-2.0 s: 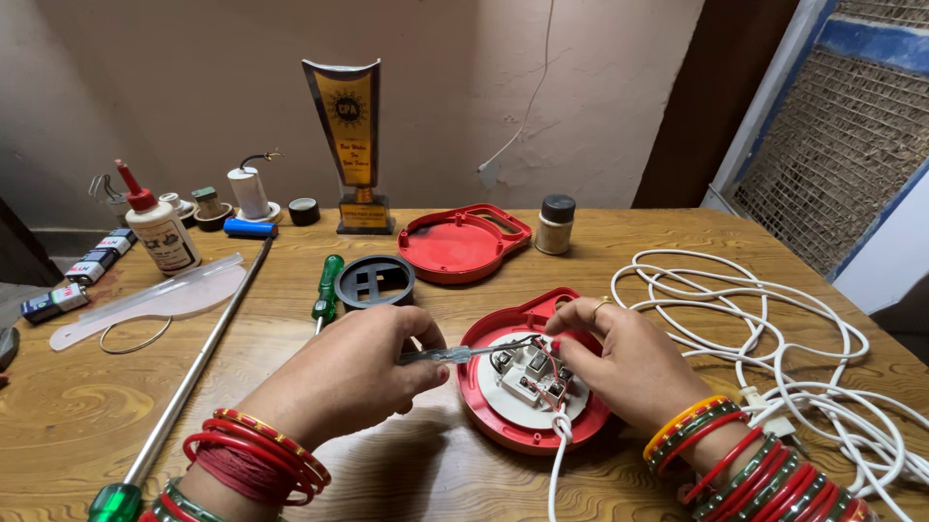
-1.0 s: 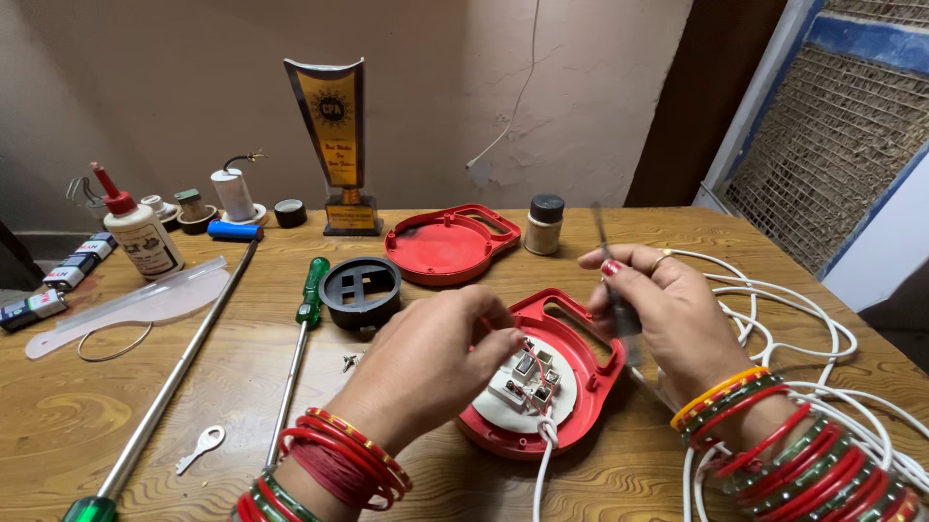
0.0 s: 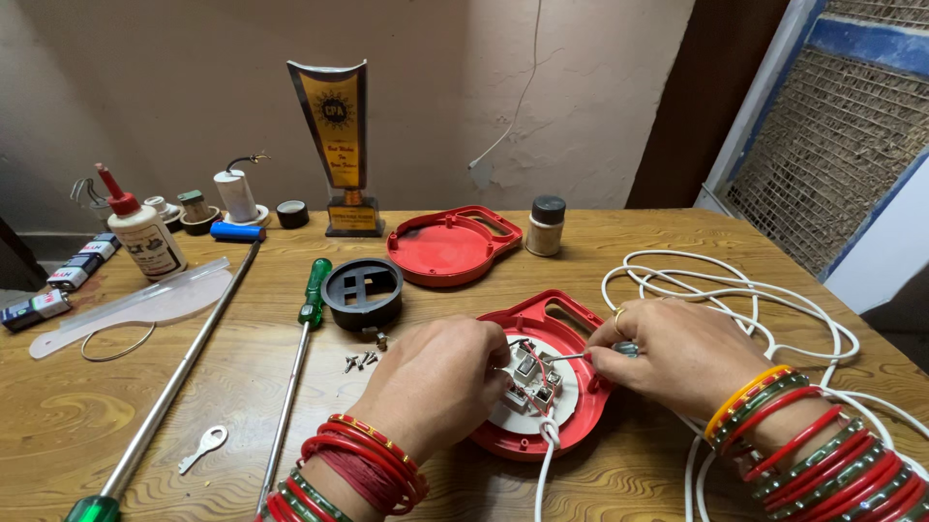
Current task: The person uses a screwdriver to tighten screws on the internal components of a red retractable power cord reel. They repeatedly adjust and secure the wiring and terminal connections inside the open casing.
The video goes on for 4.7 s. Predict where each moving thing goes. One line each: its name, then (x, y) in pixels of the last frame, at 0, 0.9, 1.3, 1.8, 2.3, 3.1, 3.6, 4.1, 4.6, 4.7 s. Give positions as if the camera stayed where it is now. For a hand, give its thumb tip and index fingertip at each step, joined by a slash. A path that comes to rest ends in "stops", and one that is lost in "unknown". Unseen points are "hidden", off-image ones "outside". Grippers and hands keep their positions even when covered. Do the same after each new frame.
left hand: (499, 383)/(491, 371) (503, 390)/(495, 369) (504, 388)/(494, 371) (505, 386)/(496, 367) (507, 381)/(493, 368) (524, 369)/(500, 371) (531, 366)/(508, 370) (532, 359)/(511, 364) stops
right hand: (591, 361)/(596, 352) (576, 366)/(580, 351) (585, 360)/(585, 347) (569, 362)/(573, 349) stops

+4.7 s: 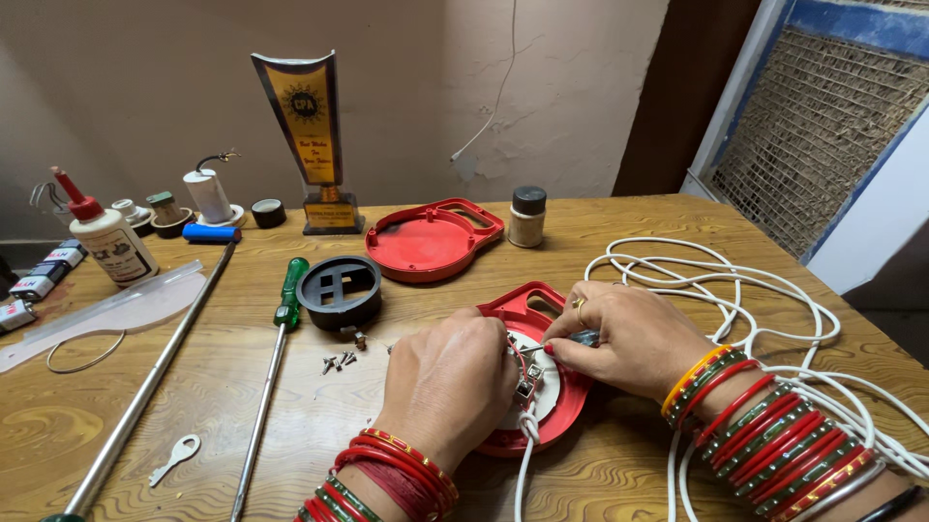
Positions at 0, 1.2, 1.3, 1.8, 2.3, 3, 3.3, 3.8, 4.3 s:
small clear-handled tester screwdriver: (573, 339) (570, 341) (571, 341) (570, 341) (570, 341) (601, 312) (576, 292) (550, 279) (478, 276)
left hand: (510, 350)/(488, 359) (510, 356)/(486, 367) (509, 356)/(485, 366) (506, 350)/(482, 359) (503, 351)/(480, 359) (499, 355)/(475, 361) (490, 297)/(478, 305) (529, 288)/(512, 271) (464, 272)/(461, 268)
right hand: (549, 352)/(547, 339) (549, 355)/(549, 340) (549, 353)/(549, 340) (547, 352)/(549, 339) (547, 353)/(549, 337) (573, 317)/(576, 304) (571, 283)/(551, 283) (567, 267)/(545, 264) (544, 305)/(534, 297)

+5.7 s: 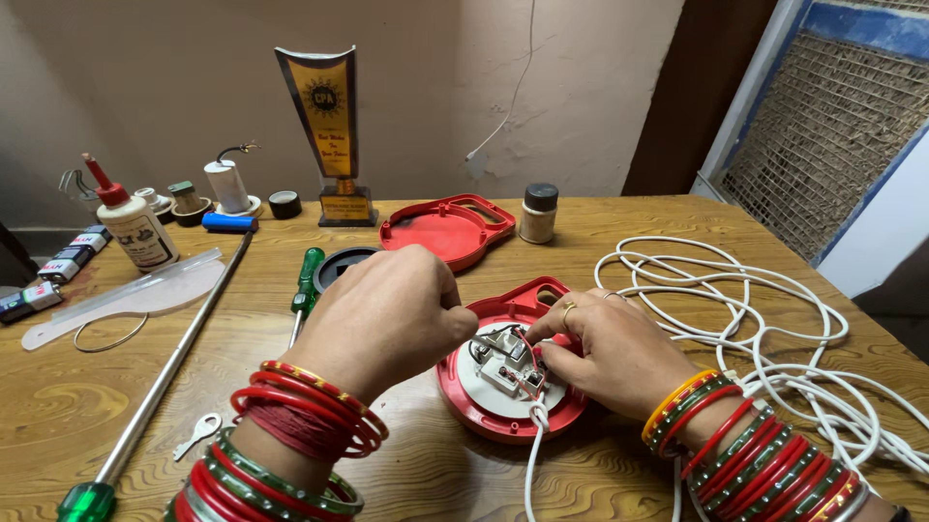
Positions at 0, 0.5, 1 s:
left hand: (456, 325)/(430, 330) (460, 320)/(419, 334) (471, 308)/(428, 327)

